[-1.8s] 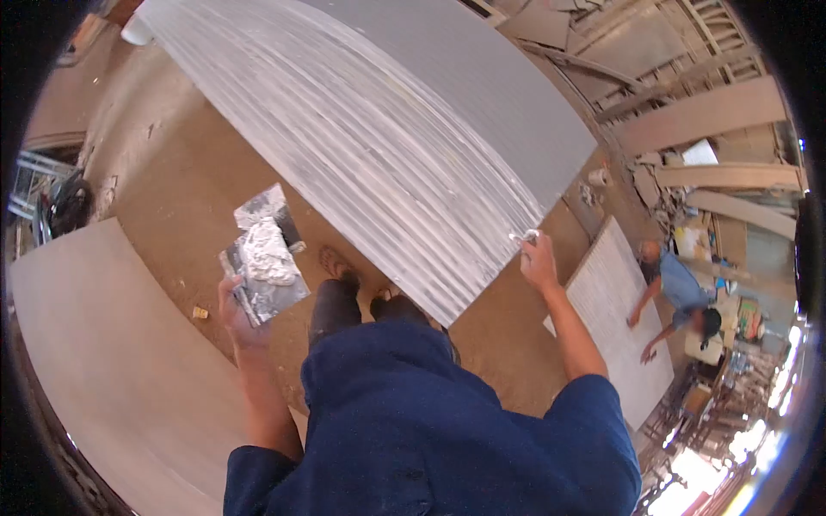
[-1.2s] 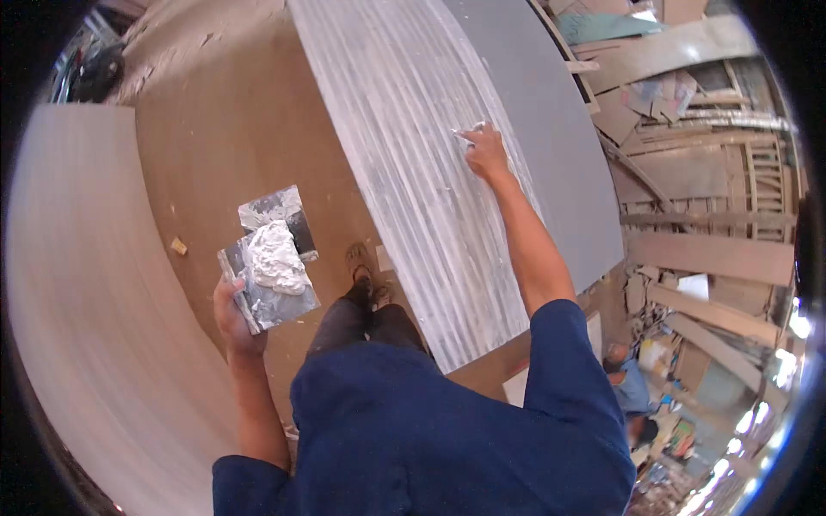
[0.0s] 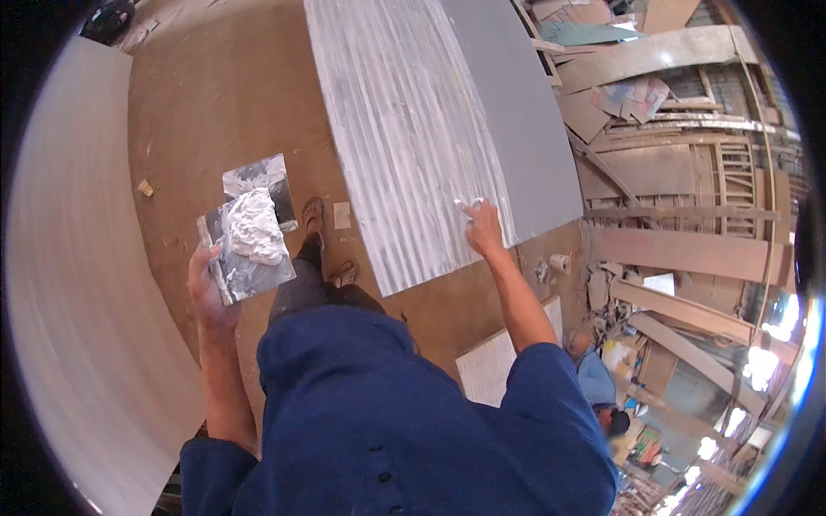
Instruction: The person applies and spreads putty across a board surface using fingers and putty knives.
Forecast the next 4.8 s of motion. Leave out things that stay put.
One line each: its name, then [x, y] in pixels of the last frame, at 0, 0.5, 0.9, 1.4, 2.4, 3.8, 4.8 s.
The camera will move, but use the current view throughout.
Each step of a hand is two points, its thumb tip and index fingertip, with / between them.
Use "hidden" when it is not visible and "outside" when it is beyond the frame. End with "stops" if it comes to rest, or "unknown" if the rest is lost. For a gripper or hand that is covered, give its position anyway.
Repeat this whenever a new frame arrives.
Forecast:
wide metal scraper with a mound of putty: [246, 250] [251, 249] [302, 210] [308, 86] outside [331, 10] [188, 80]
dark putty-smeared scraper blade: [259, 184] [279, 188] [326, 154] [322, 47] [331, 11] hidden [208, 45]
small putty knife: [470, 206] [456, 266] [411, 260] [328, 128] hidden [381, 16] [391, 46]
left hand: [210, 246]/[230, 221] [211, 238]/[237, 218] [270, 204]/[289, 191] [288, 94]/[296, 89] outside [295, 1]/outside [168, 76]/[188, 70]
right hand: [473, 224]/[461, 205] [458, 284]/[447, 267] [418, 271]/[405, 253] [312, 157]/[332, 121] [345, 12]/[350, 13] [386, 39]/[382, 13] [396, 60]/[381, 48]

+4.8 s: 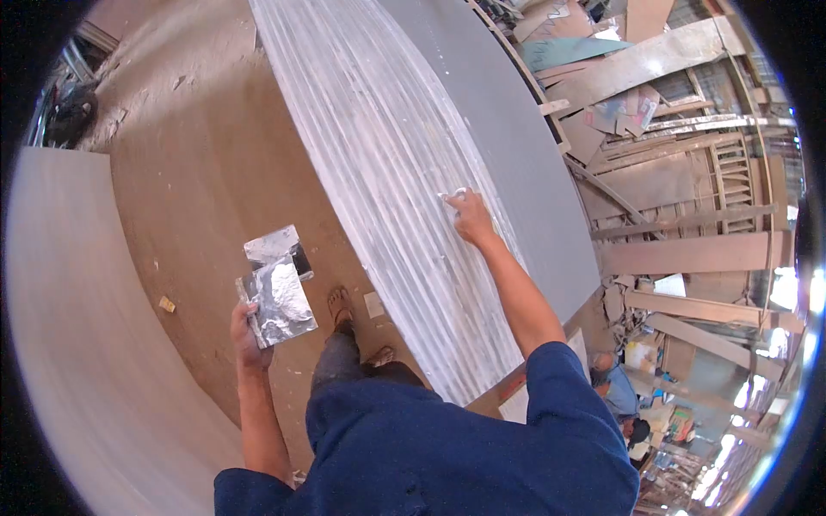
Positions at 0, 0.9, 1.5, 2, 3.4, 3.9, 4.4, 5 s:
wide metal scraper with a mound of putty: [277, 301] [364, 410] [431, 415] [290, 281] [164, 4] outside [152, 38] [135, 115]
dark putty-smeared scraper blade: [277, 250] [371, 366] [458, 369] [287, 206] outside outside [162, 21] [147, 82]
small putty knife: [454, 196] [474, 397] [500, 427] [361, 280] outside outside outside [377, 33]
left hand: [251, 302]/[266, 283] [341, 424]/[350, 395] [408, 429]/[425, 405] [249, 287]/[269, 258] [146, 5]/[159, 2] [152, 1]/outside [131, 40]/[149, 30] [113, 114]/[130, 99]
right hand: [463, 214]/[445, 198] [467, 423]/[470, 393] [477, 450]/[494, 436] [355, 318]/[355, 292] outside outside outside [382, 44]/[370, 40]

